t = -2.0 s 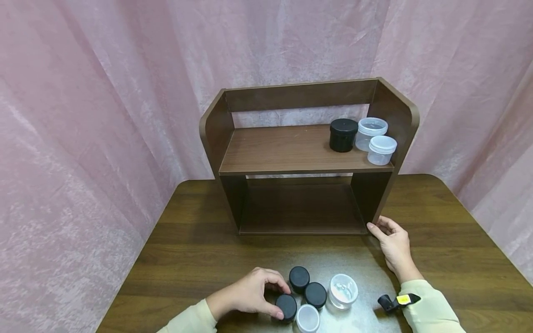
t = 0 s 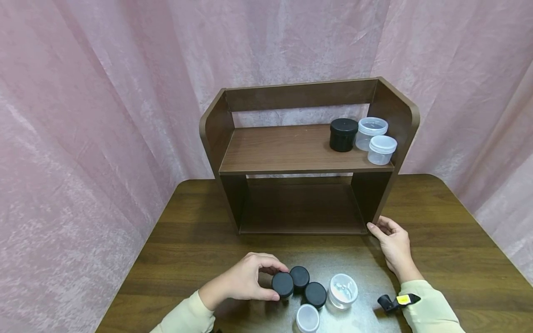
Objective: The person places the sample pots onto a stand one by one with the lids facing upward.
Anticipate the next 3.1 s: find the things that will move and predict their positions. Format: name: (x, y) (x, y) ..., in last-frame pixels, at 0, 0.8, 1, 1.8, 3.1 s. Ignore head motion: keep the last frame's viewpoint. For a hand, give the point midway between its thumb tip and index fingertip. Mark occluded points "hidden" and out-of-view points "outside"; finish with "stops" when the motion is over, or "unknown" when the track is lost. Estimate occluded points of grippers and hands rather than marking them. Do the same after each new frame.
small black lidded pot: (282, 286) (292, 247) (298, 235) (326, 170) (356, 151)
left hand: (281, 284) (291, 242) (295, 231) (323, 166) (350, 145)

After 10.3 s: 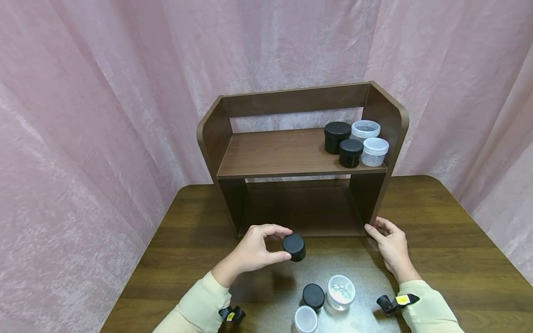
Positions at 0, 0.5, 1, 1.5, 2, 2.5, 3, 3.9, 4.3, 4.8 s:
small black lidded pot: (294, 247) (288, 230) (296, 195) (306, 164) (309, 149) (313, 143) stops
left hand: (288, 245) (281, 227) (289, 193) (301, 160) (305, 141) (310, 136) (309, 135) (310, 133) (310, 134) (305, 133)

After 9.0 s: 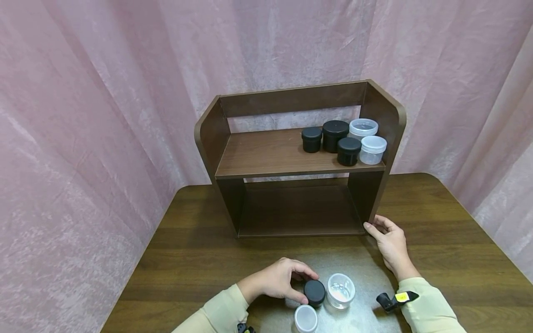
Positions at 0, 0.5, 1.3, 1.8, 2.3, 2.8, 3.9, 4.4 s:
small black lidded pot: (314, 293) (313, 289) (306, 263) (305, 236) (308, 196) (314, 164) (325, 153) (326, 152)
left hand: (311, 289) (309, 285) (302, 259) (301, 234) (302, 194) (309, 161) (318, 148) (318, 147)

